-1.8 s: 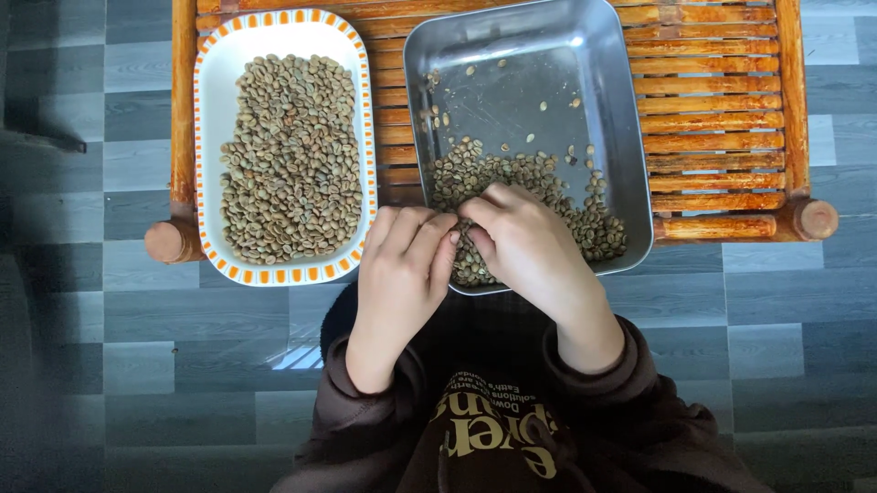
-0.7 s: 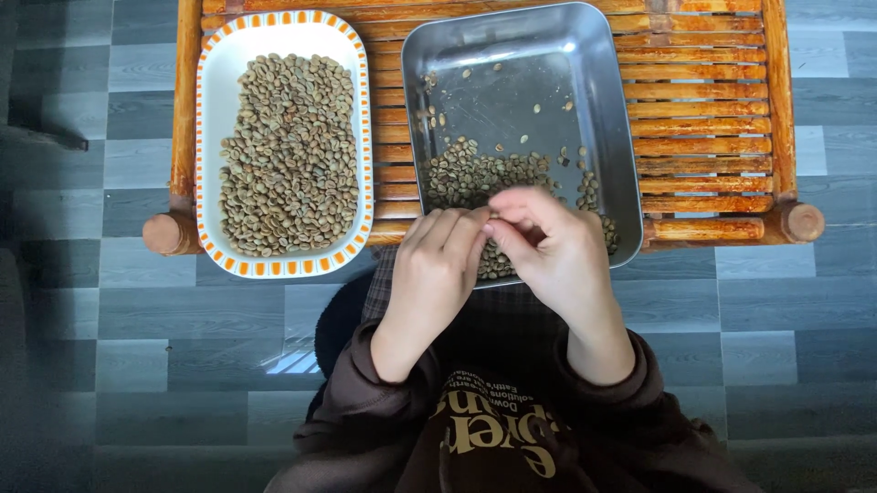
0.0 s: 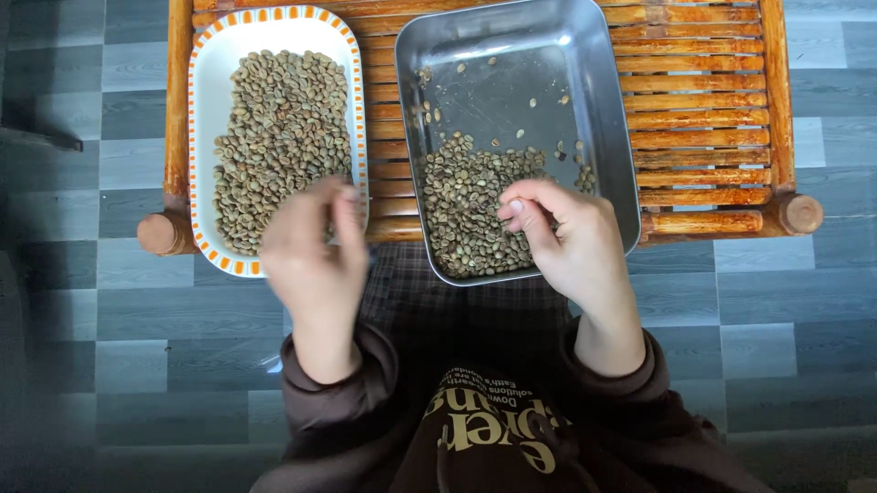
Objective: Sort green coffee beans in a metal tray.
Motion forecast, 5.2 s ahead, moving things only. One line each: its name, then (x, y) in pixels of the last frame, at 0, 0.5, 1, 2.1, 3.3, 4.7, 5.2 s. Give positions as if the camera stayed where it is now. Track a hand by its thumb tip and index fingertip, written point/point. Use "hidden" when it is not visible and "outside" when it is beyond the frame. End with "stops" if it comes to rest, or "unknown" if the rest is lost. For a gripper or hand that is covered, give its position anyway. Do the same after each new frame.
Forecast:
left hand: (344, 188)/(343, 190) (338, 190)/(343, 181) (492, 338)/(477, 328) (496, 346)/(491, 339) (513, 361)/(534, 347) (489, 373)/(481, 367) (453, 349)/(454, 340)
right hand: (513, 200)/(499, 208) (501, 212)/(487, 210) (468, 231)/(460, 215) (516, 210)/(493, 191) (516, 203)/(493, 192) (512, 208)/(491, 181) (504, 219)/(486, 221)

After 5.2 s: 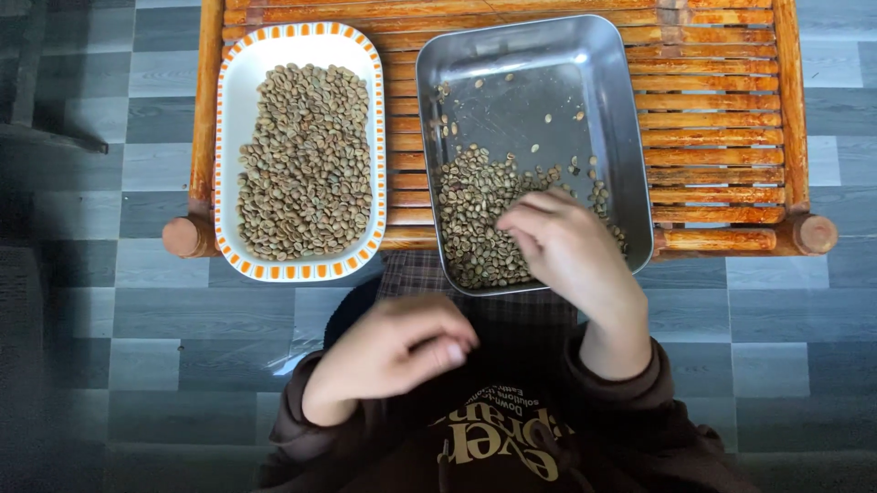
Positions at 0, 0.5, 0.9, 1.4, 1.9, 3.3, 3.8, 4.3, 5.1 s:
left hand: (465, 353)/(466, 344) (478, 210)/(472, 210) (476, 208)/(482, 208) (406, 219)/(433, 212) (461, 225)/(477, 214) (467, 214)/(468, 217) (485, 246)/(493, 244) (495, 257)/(515, 254) (318, 208)/(346, 189)
right hand: (519, 227)/(502, 229) (566, 215)/(536, 203) (523, 230)/(508, 223) (497, 232)/(483, 234) (599, 208)/(592, 184) (527, 237)/(519, 231) (503, 245)/(503, 243) (540, 234)/(530, 229) (565, 233)/(563, 205)

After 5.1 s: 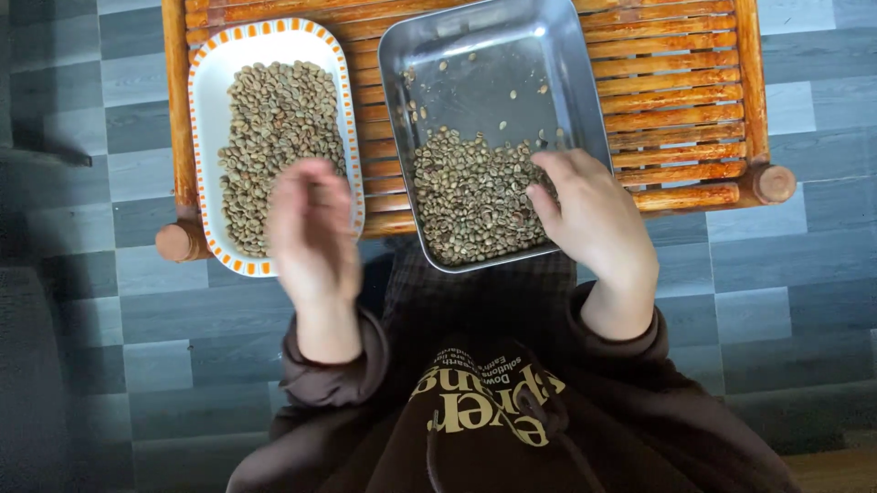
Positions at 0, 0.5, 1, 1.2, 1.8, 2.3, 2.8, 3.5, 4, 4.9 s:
left hand: (288, 182)/(315, 163) (362, 162)/(373, 150) (470, 204)/(478, 186) (472, 206)/(474, 187) (466, 198)/(475, 194) (479, 193)/(492, 195) (393, 165)/(410, 143) (468, 201)/(466, 205) (480, 201)/(476, 193) (472, 179)/(470, 180)
right hand: (536, 188)/(534, 161) (514, 188)/(484, 169) (502, 202)/(497, 187) (492, 213)/(493, 197) (535, 163)/(519, 165) (539, 178)/(531, 171) (506, 202)/(502, 190) (540, 179)/(520, 172) (509, 210)/(504, 206) (523, 180)/(516, 179)

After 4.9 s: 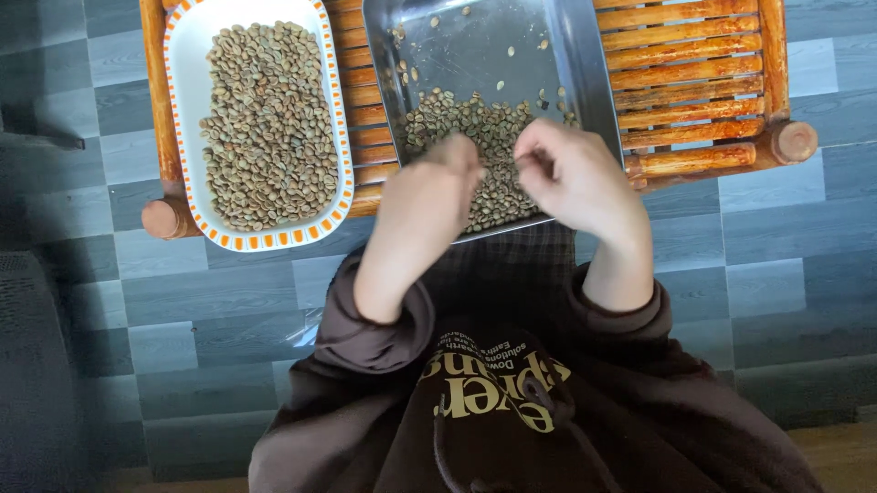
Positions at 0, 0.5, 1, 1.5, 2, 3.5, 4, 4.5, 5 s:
left hand: (470, 166)/(468, 167) (431, 149)/(449, 155) (451, 154)/(462, 128) (359, 156)/(371, 138) (255, 138)/(262, 127) (336, 140)/(349, 129) (358, 155)/(360, 139) (472, 196)/(470, 179) (473, 185)/(473, 183)
right hand: (524, 166)/(517, 165) (499, 193)/(494, 185) (523, 163)/(516, 154) (515, 151)/(474, 125) (523, 163)/(487, 125) (497, 185)/(484, 174) (477, 206)/(472, 197) (491, 185)/(483, 186) (515, 169)/(495, 171)

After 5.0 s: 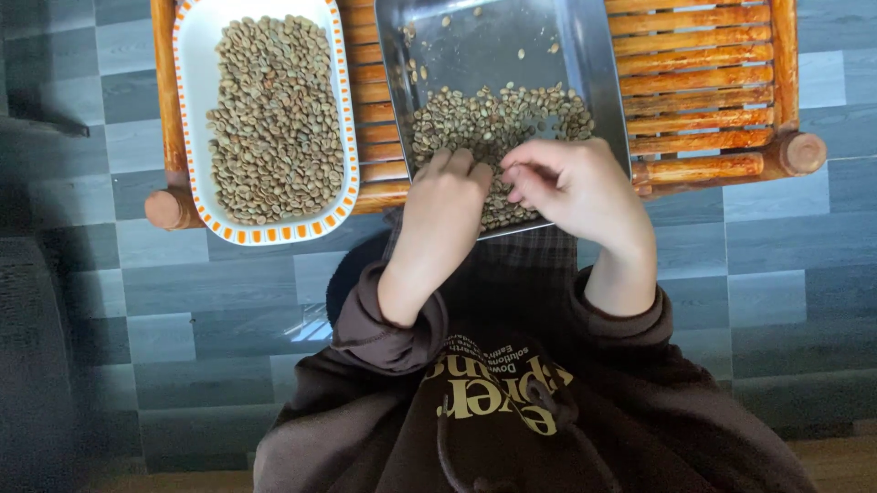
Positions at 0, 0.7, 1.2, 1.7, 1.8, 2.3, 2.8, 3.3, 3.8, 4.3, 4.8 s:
left hand: (481, 187)/(481, 185) (313, 151)/(293, 111) (447, 188)/(442, 170) (457, 195)/(457, 196) (458, 193)/(456, 192) (459, 181)/(468, 173) (473, 179)/(482, 176) (449, 189)/(458, 182) (479, 181)/(486, 172) (477, 175)/(492, 166) (489, 156)/(516, 138)
right hand: (524, 172)/(504, 173) (484, 203)/(480, 192) (470, 207)/(468, 204) (475, 204)/(478, 196) (478, 203)/(477, 195) (527, 171)/(520, 173) (510, 192)/(503, 175) (531, 166)/(522, 165) (508, 197)/(508, 179) (511, 175)/(503, 174) (558, 137)/(538, 137)

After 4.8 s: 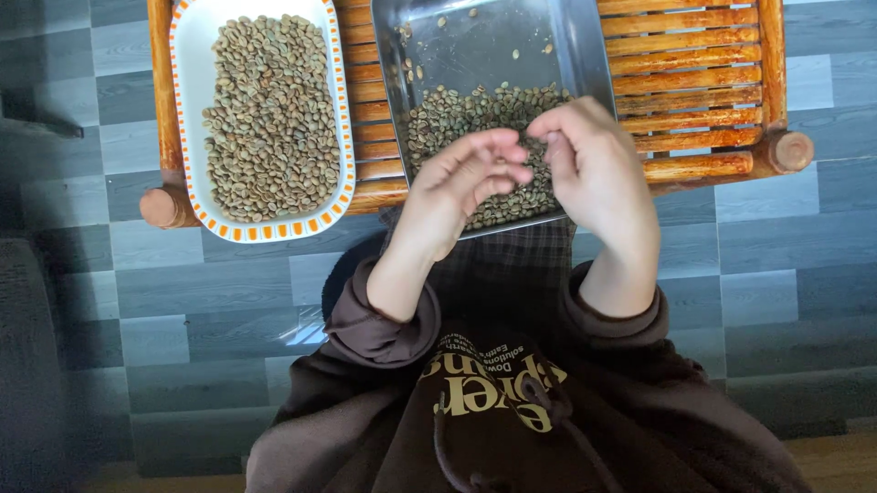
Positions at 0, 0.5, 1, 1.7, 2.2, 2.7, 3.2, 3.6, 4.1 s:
left hand: (488, 151)/(515, 133) (347, 139)/(364, 121) (213, 149)/(172, 124) (445, 282)/(453, 279) (441, 261)/(450, 260) (444, 258)/(447, 267) (442, 259)/(446, 268) (446, 261)/(445, 273) (448, 262)/(447, 275)
right hand: (556, 133)/(536, 133) (539, 254)/(518, 249) (468, 249)/(463, 224) (487, 236)/(488, 254) (462, 334)/(464, 325) (500, 337)/(500, 335) (486, 339)/(476, 344) (586, 295)/(688, 281) (517, 82)/(499, 62)

